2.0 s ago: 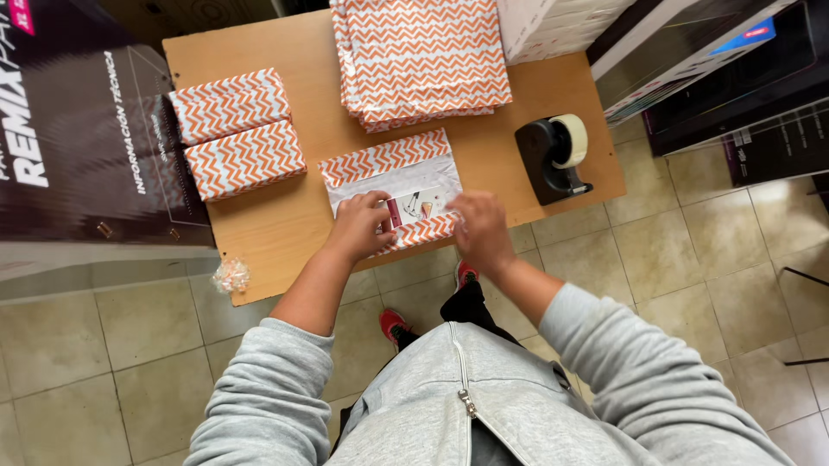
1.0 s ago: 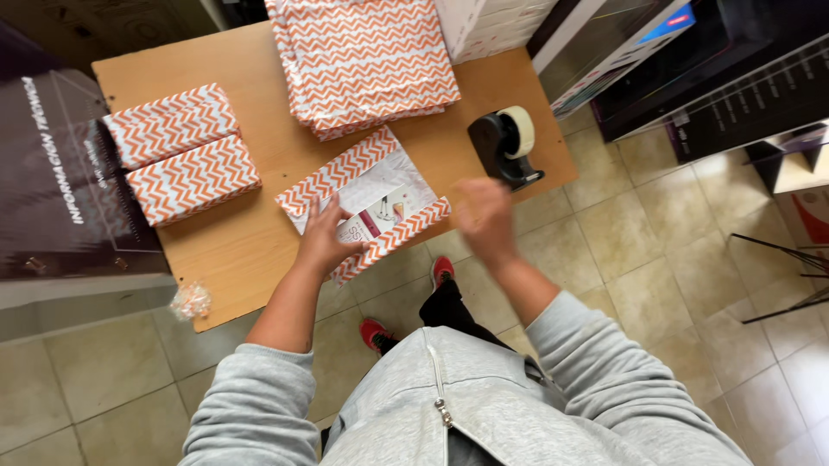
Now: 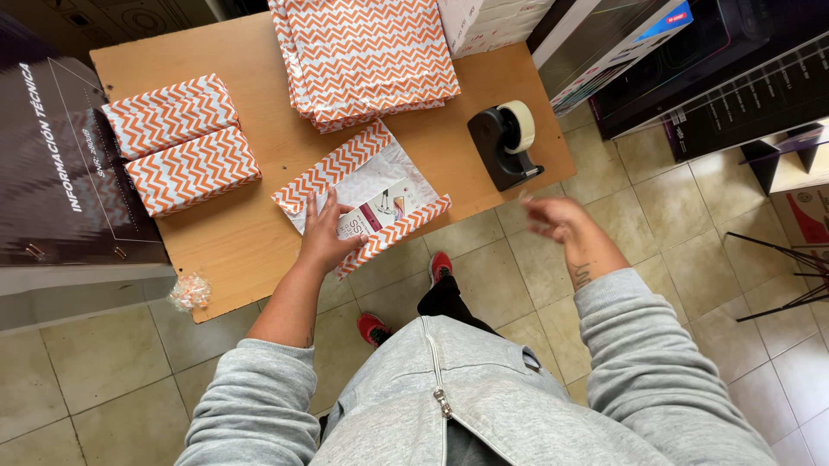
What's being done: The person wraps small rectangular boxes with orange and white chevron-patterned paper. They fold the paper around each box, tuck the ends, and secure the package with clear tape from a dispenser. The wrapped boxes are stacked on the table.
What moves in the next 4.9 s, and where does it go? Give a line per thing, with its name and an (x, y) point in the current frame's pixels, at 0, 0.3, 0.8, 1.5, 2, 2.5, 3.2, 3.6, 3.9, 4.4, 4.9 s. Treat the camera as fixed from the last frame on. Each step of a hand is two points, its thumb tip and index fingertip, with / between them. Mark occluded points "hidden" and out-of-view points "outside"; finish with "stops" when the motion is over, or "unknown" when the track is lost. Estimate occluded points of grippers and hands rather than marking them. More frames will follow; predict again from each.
orange and white chevron wrapping paper: (361, 197) (363, 198) (363, 204) (363, 205) (363, 204) (363, 203) (361, 205) (364, 206) (365, 218) (374, 224) (416, 174)
small white box labelled GLASS: (373, 214) (375, 214) (376, 225) (376, 226) (374, 226) (376, 226) (374, 225) (375, 229) (371, 245) (374, 238) hidden
left hand: (364, 239)/(353, 212) (367, 240)/(355, 211) (346, 238)/(354, 219) (370, 261)/(353, 224) (370, 260)/(354, 224) (371, 260)/(354, 224) (370, 261)/(353, 224) (369, 246)/(357, 224) (334, 212)/(330, 201) (337, 202)/(331, 199) (409, 196)/(398, 205)
right hand: (523, 197)/(525, 200) (425, 234)/(421, 202) (412, 274)/(389, 237) (404, 267)/(391, 220) (381, 239)/(385, 233) (387, 238)/(397, 228) (375, 244)/(403, 231) (394, 251)/(369, 206) (386, 264)/(358, 234) (394, 247)/(375, 237) (428, 190)/(426, 178)

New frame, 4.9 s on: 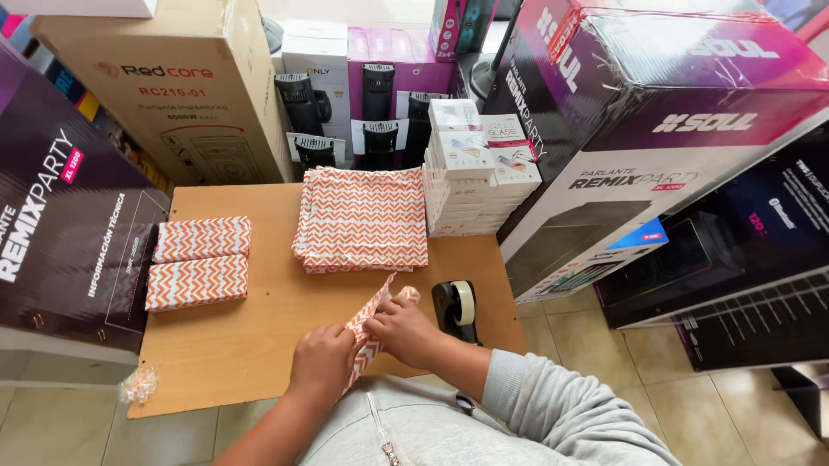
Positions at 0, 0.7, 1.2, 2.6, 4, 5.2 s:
orange and white chevron wrapping paper: (369, 326) (359, 292) (355, 293) (285, 339) (152, 390) (158, 386)
left hand: (358, 344)/(347, 350) (337, 312)/(335, 300) (357, 312)/(338, 310) (255, 359)/(274, 335) (212, 404)/(183, 378) (216, 416)/(195, 395)
right hand: (377, 343)/(375, 331) (406, 283)/(398, 251) (437, 297)/(432, 283) (435, 365)/(433, 369) (250, 380)/(241, 375) (272, 395)/(275, 347)

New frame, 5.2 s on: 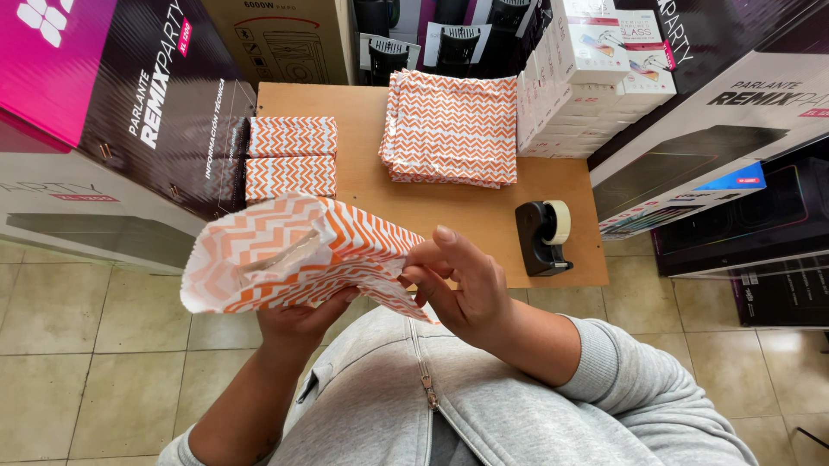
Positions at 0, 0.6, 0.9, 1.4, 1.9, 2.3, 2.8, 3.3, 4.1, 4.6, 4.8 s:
orange and white chevron wrapping paper: (311, 255) (299, 230) (323, 218) (351, 225) (350, 249) (349, 247) (366, 252) (375, 252) (379, 243) (394, 248) (396, 246)
left hand: (348, 293)/(332, 271) (343, 278)/(303, 238) (356, 275)/(320, 242) (373, 283)/(336, 257) (326, 251)/(336, 238) (324, 254)/(336, 240) (344, 253)/(348, 240) (370, 271)/(351, 254) (384, 285)/(356, 262) (395, 294)/(369, 267) (398, 301)/(372, 273)
right hand: (417, 275)/(438, 225) (413, 246)/(439, 222) (407, 248)/(414, 243) (414, 242)/(405, 210) (556, 242)/(568, 250) (569, 264)/(563, 269) (501, 271)/(499, 269) (418, 242)/(403, 166) (425, 249)/(457, 267) (489, 228)/(487, 236) (446, 258)/(463, 268)

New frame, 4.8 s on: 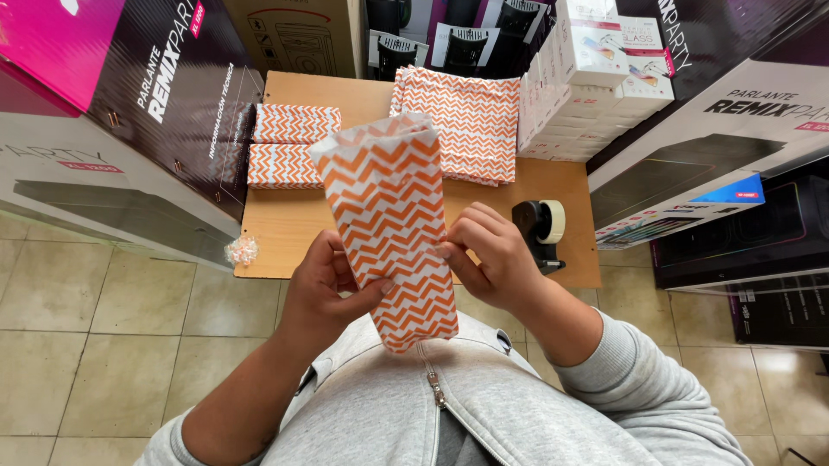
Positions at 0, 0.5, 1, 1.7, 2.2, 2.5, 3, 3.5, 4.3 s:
orange and white chevron wrapping paper: (390, 230) (424, 251) (426, 300) (432, 299) (415, 288) (410, 285) (409, 282) (415, 277) (425, 277)
small white box labelled GLASS: hidden (424, 254) (418, 301) hidden hidden hidden hidden hidden hidden
left hand: (389, 286)/(365, 258) (383, 292)/(365, 265) (388, 323)/(369, 303) (389, 310)/(401, 300) (412, 293)/(405, 258) (408, 287)/(396, 257) (394, 272)/(402, 265) (410, 283)/(414, 278) (417, 297)/(422, 265)
right hand: (437, 242)/(454, 255) (446, 259)/(456, 238) (462, 310)/(461, 292) (461, 314)/(450, 291) (446, 293)/(477, 296) (436, 284)/(444, 264) (437, 267)/(428, 268) (429, 279)/(430, 270) (453, 286)/(447, 266)

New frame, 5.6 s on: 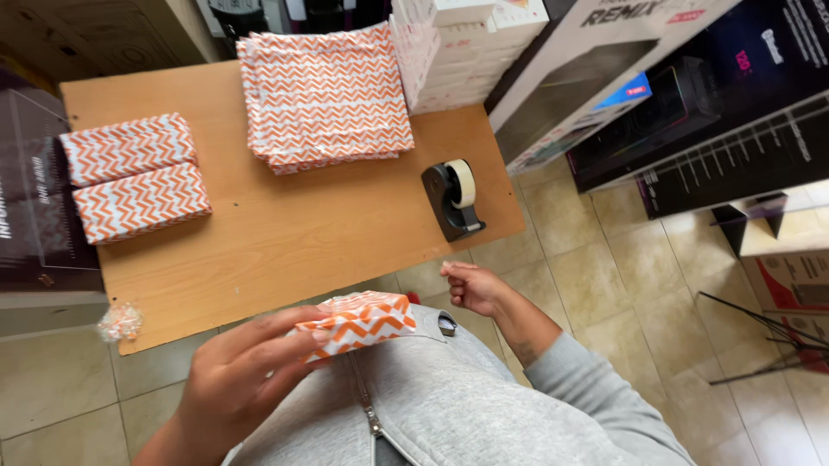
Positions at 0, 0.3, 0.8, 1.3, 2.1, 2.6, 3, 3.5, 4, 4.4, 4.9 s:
orange and white chevron wrapping paper: (360, 322) (334, 306) (314, 319) (326, 314) (318, 316) (303, 304) (297, 310) (327, 316) (344, 321) (330, 339) (319, 357)
small white box labelled GLASS: hidden hidden hidden hidden hidden hidden hidden hidden (345, 319) (333, 333) hidden
left hand: (320, 363)/(322, 339) (314, 351)/(334, 334) (313, 368)/(338, 348) (312, 348)/(321, 334) (325, 330)/(314, 312) (256, 341)/(221, 302) (289, 332)/(249, 280) (319, 327)/(338, 303) (295, 363)/(269, 345) (273, 381)/(295, 351) (260, 393)/(289, 363)
right hand: (444, 267)/(445, 273) (418, 326)/(424, 331) (360, 319)/(394, 307) (397, 268)/(435, 256) (321, 318)/(299, 284) (380, 281)/(379, 251) (366, 306)/(375, 241) (343, 316)/(350, 301) (391, 325)/(411, 289) (382, 346)/(382, 312) (369, 358)/(364, 342)

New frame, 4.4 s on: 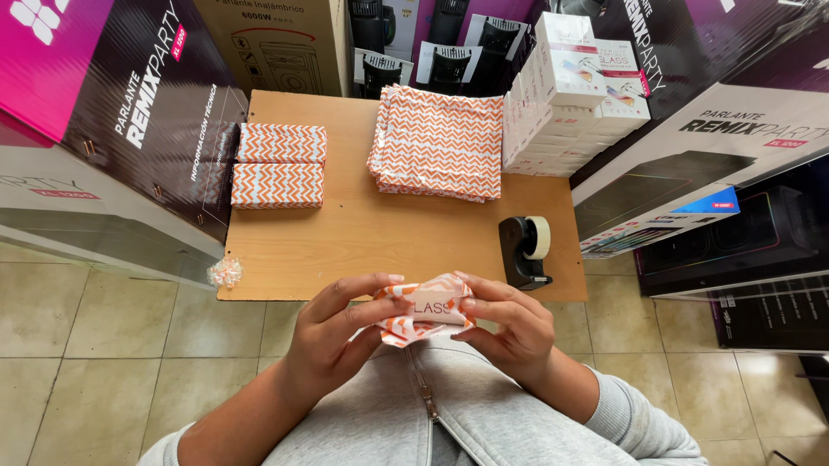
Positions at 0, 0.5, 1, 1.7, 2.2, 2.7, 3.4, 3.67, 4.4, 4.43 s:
orange and white chevron wrapping paper: (425, 311) (421, 315) (409, 308) (414, 303) (405, 296) (404, 297) (412, 304) (401, 300) (389, 288) (388, 287)
left hand: (380, 323)/(402, 306) (377, 323)/(401, 309) (381, 314)/(385, 300) (387, 291)/(373, 316) (392, 291)/(395, 263) (403, 308)/(398, 296) (398, 296)/(389, 306) (385, 286)/(373, 297) (359, 305)/(354, 284) (358, 305)/(351, 284)
right hand: (459, 336)/(468, 306) (455, 333)/(454, 319) (456, 318)/(439, 313) (420, 312)/(426, 290) (427, 303)/(418, 300) (423, 303)/(420, 300) (429, 298)/(445, 297) (423, 309)/(414, 296) (556, 262)/(558, 260) (554, 265)/(553, 266)

